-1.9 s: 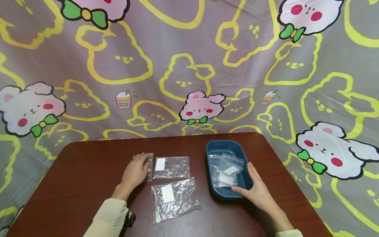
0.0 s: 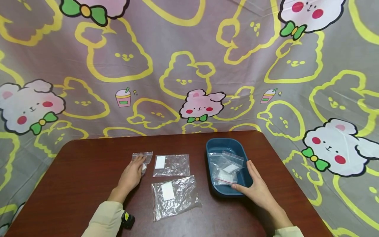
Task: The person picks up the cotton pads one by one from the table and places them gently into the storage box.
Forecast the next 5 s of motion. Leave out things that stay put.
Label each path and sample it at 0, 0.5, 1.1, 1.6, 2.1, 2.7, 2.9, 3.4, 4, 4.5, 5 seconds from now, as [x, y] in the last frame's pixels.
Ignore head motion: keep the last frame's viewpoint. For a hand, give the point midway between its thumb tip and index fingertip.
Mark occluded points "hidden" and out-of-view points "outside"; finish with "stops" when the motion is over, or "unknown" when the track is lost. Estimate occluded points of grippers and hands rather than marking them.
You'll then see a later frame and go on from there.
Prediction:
small clear zip bag with cotton pad: [142, 163] [141, 163] [140, 162] [138, 158] [136, 151] [133, 147] [134, 147] [144, 146] [166, 146] [187, 147] [209, 147]
left hand: [142, 162] [141, 161] [140, 160] [137, 157] [135, 150] [131, 146] [132, 146] [143, 145] [167, 145] [187, 145] [209, 148]

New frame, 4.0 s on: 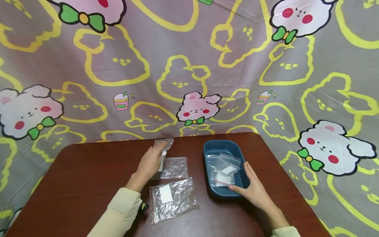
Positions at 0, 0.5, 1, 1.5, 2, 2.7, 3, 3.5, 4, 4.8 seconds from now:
small clear zip bag with cotton pad: [163, 148] [184, 148] [205, 148] [222, 151] [230, 155] [229, 165] [222, 168] stops
left hand: [164, 147] [184, 147] [206, 149] [224, 154] [232, 157] [235, 160] [227, 159] [200, 153] [177, 154] [170, 161]

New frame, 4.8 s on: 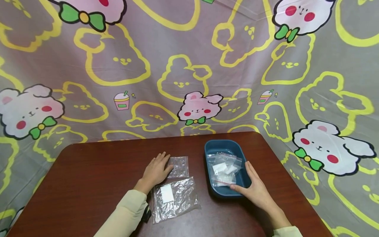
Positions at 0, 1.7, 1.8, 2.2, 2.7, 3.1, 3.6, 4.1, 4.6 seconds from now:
medium clear zip bag with cotton pad: [175, 167] [170, 165] [170, 165] [168, 165] [169, 164] [168, 163] [167, 159] [164, 152] [165, 149]
left hand: [171, 161] [167, 162] [167, 161] [166, 161] [165, 161] [164, 160] [162, 154] [160, 146] [161, 143]

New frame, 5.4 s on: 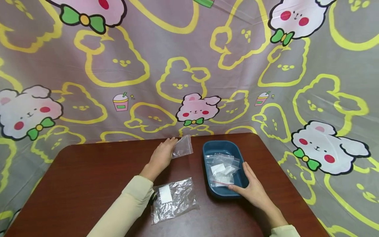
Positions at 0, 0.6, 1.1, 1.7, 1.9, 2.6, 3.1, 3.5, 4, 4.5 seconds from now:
medium clear zip bag with cotton pad: [179, 147] [202, 151] [222, 157] [233, 162] [234, 164] [234, 167] [232, 165] [228, 166] stops
left hand: [176, 144] [198, 147] [217, 151] [228, 156] [230, 156] [232, 158] [231, 160] [223, 161] [206, 160] [180, 165]

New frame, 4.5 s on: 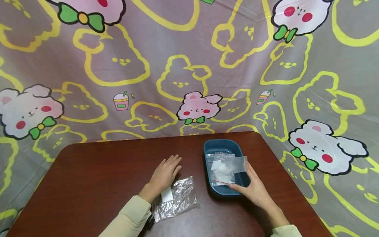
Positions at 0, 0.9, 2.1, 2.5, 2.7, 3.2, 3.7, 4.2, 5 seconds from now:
large clear zip bag with cotton pad: [176, 199] [176, 199] [176, 200] [175, 199] [175, 199] [175, 197] [174, 189] [170, 174] [164, 158]
left hand: [181, 164] [182, 189] [181, 192] [180, 190] [180, 190] [179, 189] [178, 180] [175, 164] [169, 148]

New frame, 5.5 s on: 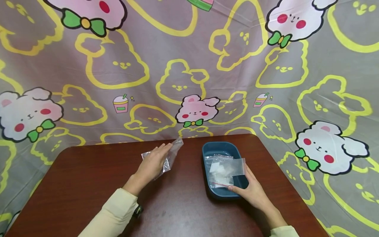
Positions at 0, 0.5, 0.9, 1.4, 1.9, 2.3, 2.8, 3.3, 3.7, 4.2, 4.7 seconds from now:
large clear zip bag with cotton pad: [165, 159] [177, 161] [191, 161] [210, 162] [230, 166] [237, 168] [237, 168] [233, 171] [232, 171] [229, 172] [229, 172]
left hand: [170, 149] [182, 153] [196, 154] [215, 156] [236, 159] [243, 161] [242, 161] [241, 164] [237, 162] [221, 160] unknown

